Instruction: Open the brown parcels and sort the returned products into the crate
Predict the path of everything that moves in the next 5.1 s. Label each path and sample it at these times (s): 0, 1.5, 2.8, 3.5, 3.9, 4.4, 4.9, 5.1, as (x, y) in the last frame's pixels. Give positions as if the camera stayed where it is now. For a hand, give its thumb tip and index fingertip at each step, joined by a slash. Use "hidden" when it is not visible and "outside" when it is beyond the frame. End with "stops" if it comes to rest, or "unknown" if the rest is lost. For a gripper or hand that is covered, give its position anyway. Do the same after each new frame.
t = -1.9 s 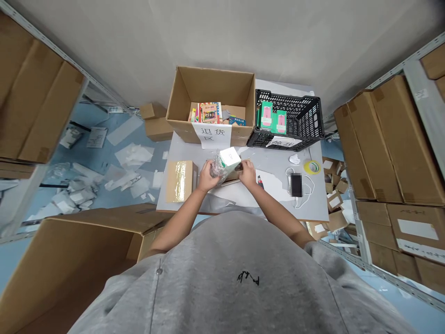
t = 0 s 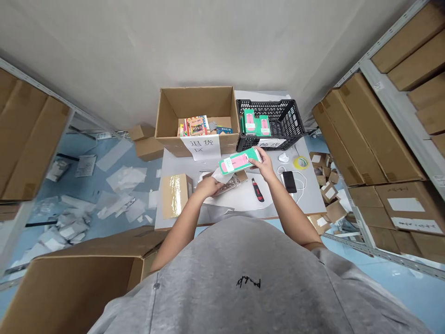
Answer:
green and pink product box: (240, 161) (246, 170) (240, 175) (235, 173) (225, 165) (220, 165) (226, 167) (231, 164)
pale blue bottle: hidden hidden hidden (260, 148) (256, 156) (251, 164) (245, 165) (245, 166)
right hand: (250, 159)/(252, 146) (259, 163)/(256, 158) (253, 167)/(253, 159) (261, 143)/(262, 136) (255, 149)/(258, 146) (249, 162)/(251, 158) (246, 162)/(248, 160) (245, 164)/(248, 160)

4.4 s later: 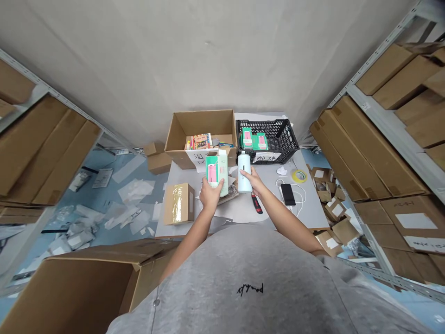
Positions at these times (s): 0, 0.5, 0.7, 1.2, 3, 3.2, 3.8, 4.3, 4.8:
green and pink product box: (217, 173) (222, 176) (228, 174) (236, 178) hidden (217, 179) (211, 181) (208, 182) (212, 181)
pale blue bottle: (244, 173) (239, 174) (240, 175) (244, 179) (233, 174) (229, 175) (228, 178) (228, 179) (235, 176)
left hand: (223, 180)/(212, 180) (227, 183)/(217, 181) (235, 187)/(224, 179) (249, 191)/(242, 183) unknown
right hand: (241, 170)/(245, 168) (239, 171)/(243, 170) (238, 173)/(242, 171) (245, 181)/(243, 173) (231, 175)/(232, 169) (225, 178)/(227, 170) (225, 181)/(230, 176) (224, 181)/(228, 176) (232, 178)/(234, 173)

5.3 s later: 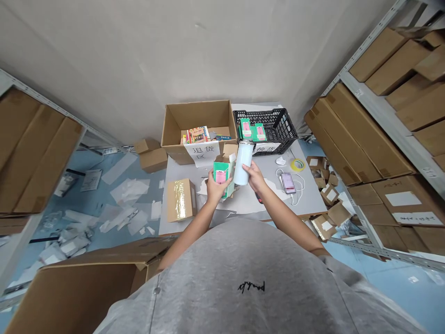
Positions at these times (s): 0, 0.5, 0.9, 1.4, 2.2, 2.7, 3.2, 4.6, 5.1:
green and pink product box: (223, 177) (226, 180) (230, 180) (229, 180) (231, 176) (233, 174) (235, 175) (222, 163) (218, 163)
pale blue bottle: (243, 163) (245, 154) (242, 144) (242, 148) (241, 151) (238, 156) (238, 159) hidden hidden
left hand: (231, 180)/(218, 171) (233, 184)/(220, 170) (237, 187)/(224, 168) (236, 186)/(223, 169) (237, 183)/(226, 167) (242, 179)/(233, 170) (244, 180)/(232, 170) (223, 155)/(218, 154) (218, 157)/(208, 155)
right hand: (242, 165)/(242, 159) (245, 155)/(244, 148) (239, 146)/(239, 133) (237, 155)/(240, 138) (237, 159)/(241, 135) (236, 160)/(236, 151) (236, 166)/(235, 151) (248, 170)/(242, 166) (246, 168)/(238, 166)

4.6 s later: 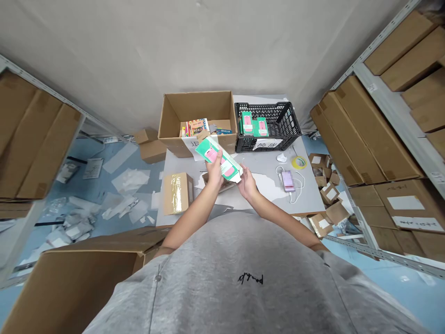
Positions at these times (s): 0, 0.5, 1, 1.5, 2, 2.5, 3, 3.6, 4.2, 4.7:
green and pink product box: (220, 159) (215, 159) (218, 158) (218, 152) (230, 147) (227, 147) (224, 149) (222, 151) (223, 153) (237, 158)
left hand: (221, 152)/(216, 149) (215, 153)/(205, 150) (223, 157)/(210, 152) (229, 159)/(215, 152) (233, 153)/(218, 141) (235, 155)/(226, 144) (232, 156)/(225, 147) (228, 156)/(221, 148) (231, 160)/(223, 150) (242, 170)/(235, 154)

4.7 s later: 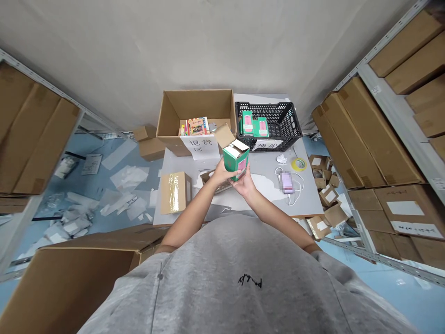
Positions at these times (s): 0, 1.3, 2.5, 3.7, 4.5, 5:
green and pink product box: (236, 159) (230, 159) (234, 155) (263, 119) (255, 122) (259, 123)
left hand: (240, 172)/(234, 154) (223, 150)/(225, 142) unknown
right hand: (247, 164)/(237, 160) (245, 158)/(242, 161) (251, 156)/(252, 152) (255, 136)/(270, 128) (251, 132)/(260, 125) (238, 167)/(239, 158)

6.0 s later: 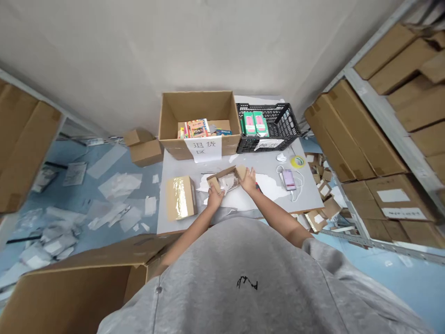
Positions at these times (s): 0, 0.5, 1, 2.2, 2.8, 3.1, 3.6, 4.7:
open brown parcel box: (226, 181) (261, 183) (361, 182) hidden hidden hidden hidden hidden
clear plastic wrap: (227, 183) (263, 185) hidden hidden hidden hidden hidden hidden
taped brown parcel: (181, 198) (181, 198) (181, 198) (196, 185) (221, 185) (217, 186) stops
red and black utility knife: (258, 187) hidden hidden (259, 190) (259, 188) (255, 186) hidden (244, 180)
left hand: (225, 191)/(210, 183) (254, 186)/(248, 173) unknown
right hand: (240, 180)/(243, 170) (274, 192)/(274, 189) (333, 192)/(339, 188) (250, 197)/(251, 190) (259, 192)/(260, 187) (256, 189)/(257, 185) unknown

